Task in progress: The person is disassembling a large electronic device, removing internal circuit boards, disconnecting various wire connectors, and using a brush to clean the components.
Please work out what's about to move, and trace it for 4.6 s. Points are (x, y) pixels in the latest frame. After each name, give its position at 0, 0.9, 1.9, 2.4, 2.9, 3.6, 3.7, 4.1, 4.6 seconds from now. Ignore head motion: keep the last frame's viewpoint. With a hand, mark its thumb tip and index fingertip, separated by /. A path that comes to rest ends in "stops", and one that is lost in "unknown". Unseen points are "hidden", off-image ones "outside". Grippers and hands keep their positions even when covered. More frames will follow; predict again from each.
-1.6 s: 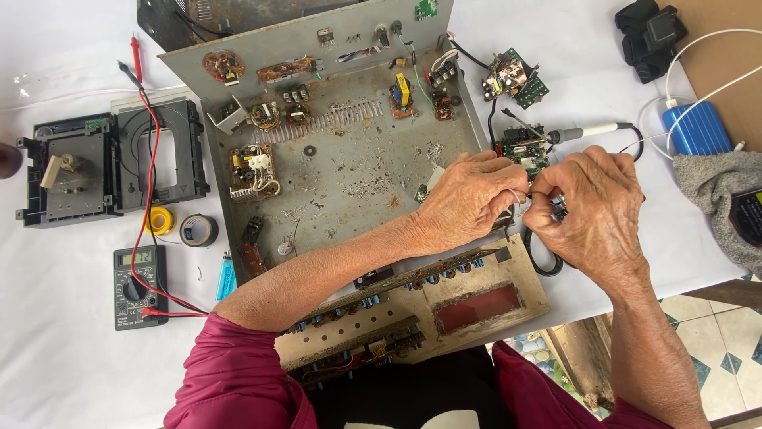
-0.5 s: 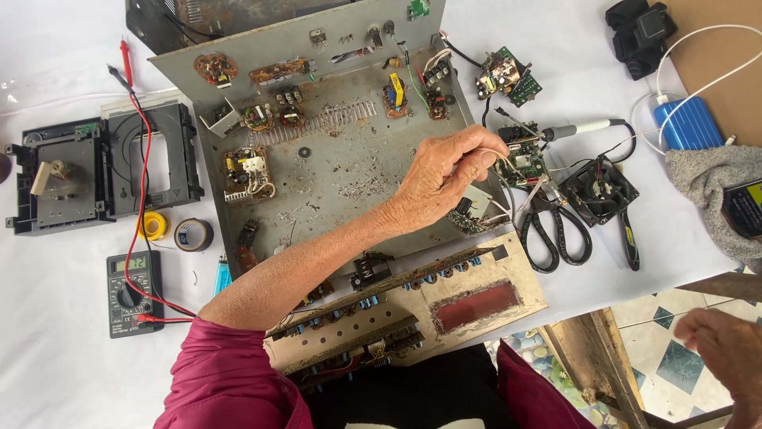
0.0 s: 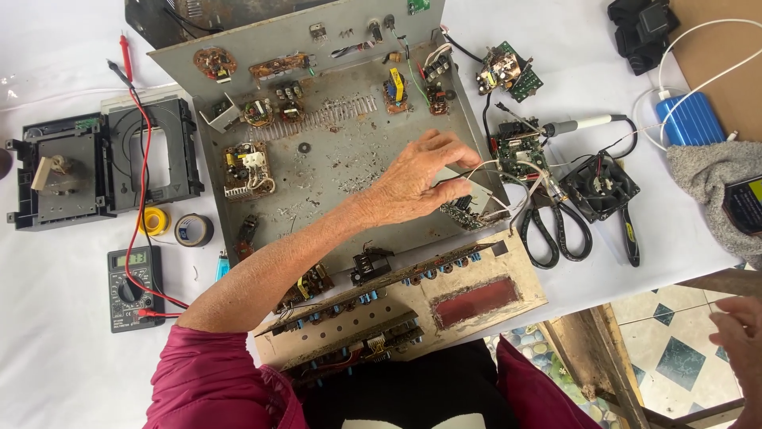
green circuit board with jacks and cables: (520, 153) (517, 140) (581, 66) (504, 84) (455, 99) (339, 159) (330, 177) (302, 217) (247, 234)
circuit board with metal heatsink: (468, 205) (459, 198) (449, 198) stops
left hand: (474, 184)/(475, 171) (436, 213)/(454, 181) (495, 109)/(503, 79) (516, 100)/(513, 70) (475, 97)/(473, 47) (405, 76)/(421, 82) (377, 78)/(395, 91) (355, 129)/(368, 128) (329, 148)/(348, 156)
right hand: (716, 314)/(718, 303) (546, 111)/(547, 110) (665, 11)/(647, 14) (587, 7)/(570, 12) (512, 30)/(506, 35) (415, 105)/(417, 97) (408, 108)/(409, 92) (386, 71)/(374, 78) (350, 104)/(335, 105)

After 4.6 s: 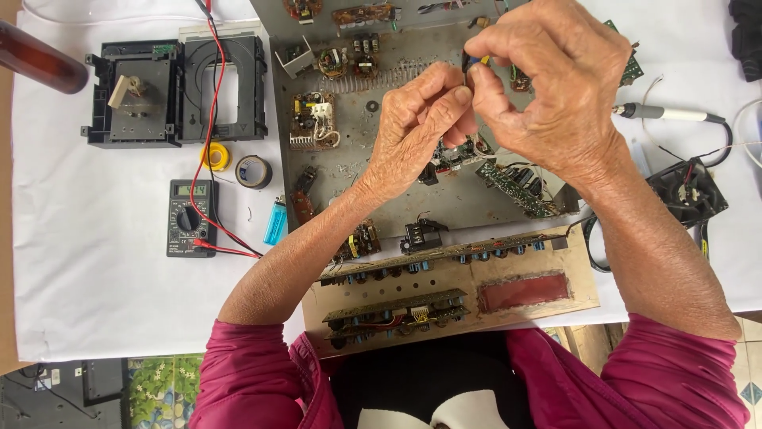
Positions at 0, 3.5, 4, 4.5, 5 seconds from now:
green circuit board with jacks and cables: (456, 155) (491, 87) (586, 81) (691, 46) (612, 3)
left hand: (462, 96)/(470, 111) outside outside (667, 9)/outside (482, 44)/(476, 6)

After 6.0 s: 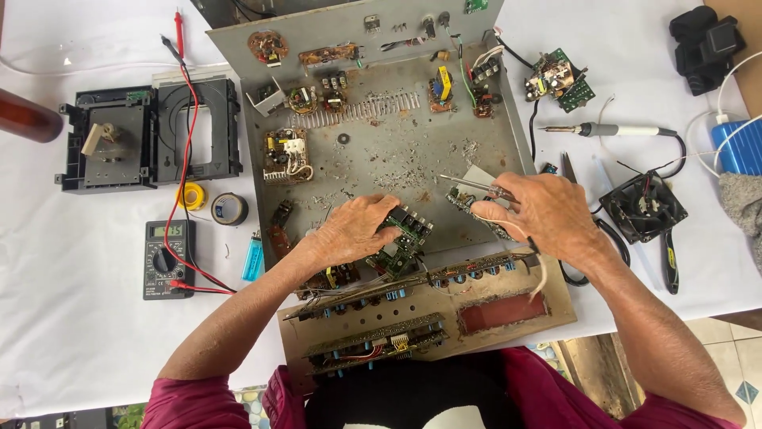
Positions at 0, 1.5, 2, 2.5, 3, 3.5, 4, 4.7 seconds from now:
green circuit board with jacks and cables: (400, 241) (361, 224) stops
circuit board with metal heatsink: (479, 197) (587, 152) (575, 162) stops
slim pointed metal tool: (482, 187) hidden (484, 170) (484, 164) (479, 157) (478, 155) (481, 165) (483, 157)
left hand: (397, 231)/(398, 205) (394, 207)/(398, 173) (442, 265)/(454, 218) (452, 260)/(465, 210) (444, 254)/(471, 207) stops
right hand: (479, 209)/(497, 199) (575, 175)/(566, 178) (499, 192)/(496, 175) (504, 188)/(491, 166) (501, 185)/(487, 169) (493, 178)/(486, 165) (499, 185)/(491, 171) (502, 182)/(494, 163)

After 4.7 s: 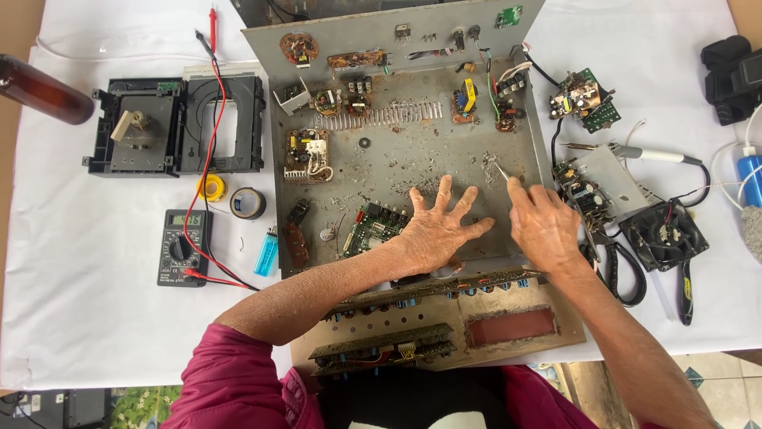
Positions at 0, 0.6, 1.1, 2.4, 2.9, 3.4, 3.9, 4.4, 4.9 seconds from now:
slim pointed metal tool: (504, 174) (502, 171) (491, 169) (498, 183) (504, 191) (488, 175) (496, 183) (494, 184) (494, 176)
right hand: (518, 200)/(512, 180) (517, 198)/(508, 180) (510, 194)/(499, 178) (519, 207)/(507, 189) (527, 218)/(511, 201) (508, 205)/(497, 191) (515, 210)/(503, 195) stops

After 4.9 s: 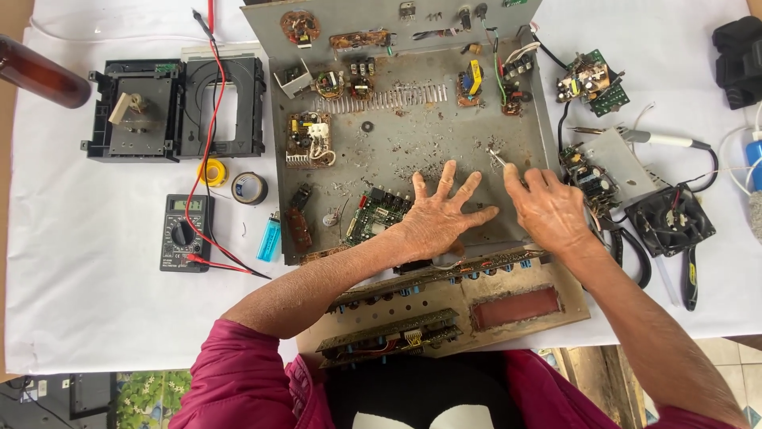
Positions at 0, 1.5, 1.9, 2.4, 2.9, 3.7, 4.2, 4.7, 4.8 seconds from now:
slim pointed metal tool: (499, 160) (512, 182) (503, 171) (504, 167) (503, 170) (503, 184) (514, 160) (510, 167) (506, 168)
right hand: (518, 190)/(513, 179) (531, 203)/(522, 193) (519, 195)/(514, 184) (521, 193)/(514, 180) (522, 198)/(514, 183) (530, 201)/(518, 192) (528, 188)/(516, 173) (522, 188)/(515, 182) (523, 188)/(515, 181)

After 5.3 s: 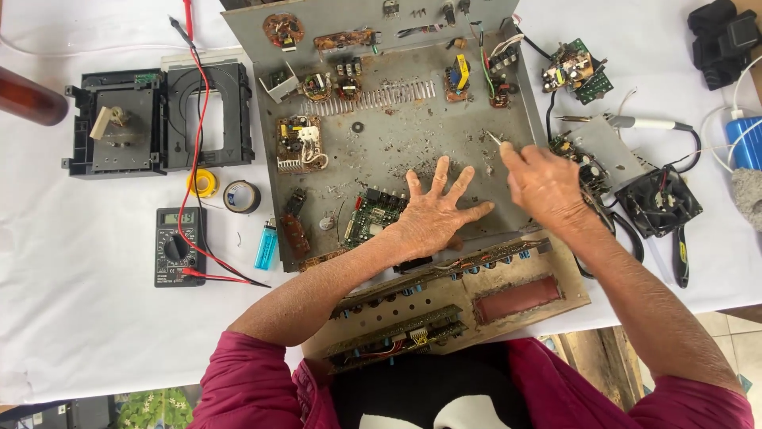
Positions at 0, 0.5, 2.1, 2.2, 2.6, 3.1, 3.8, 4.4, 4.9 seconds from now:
slim pointed metal tool: (497, 142) (473, 157) hidden hidden (501, 166) stops
right hand: (518, 164)/(506, 149) (496, 171)/(484, 158) unknown

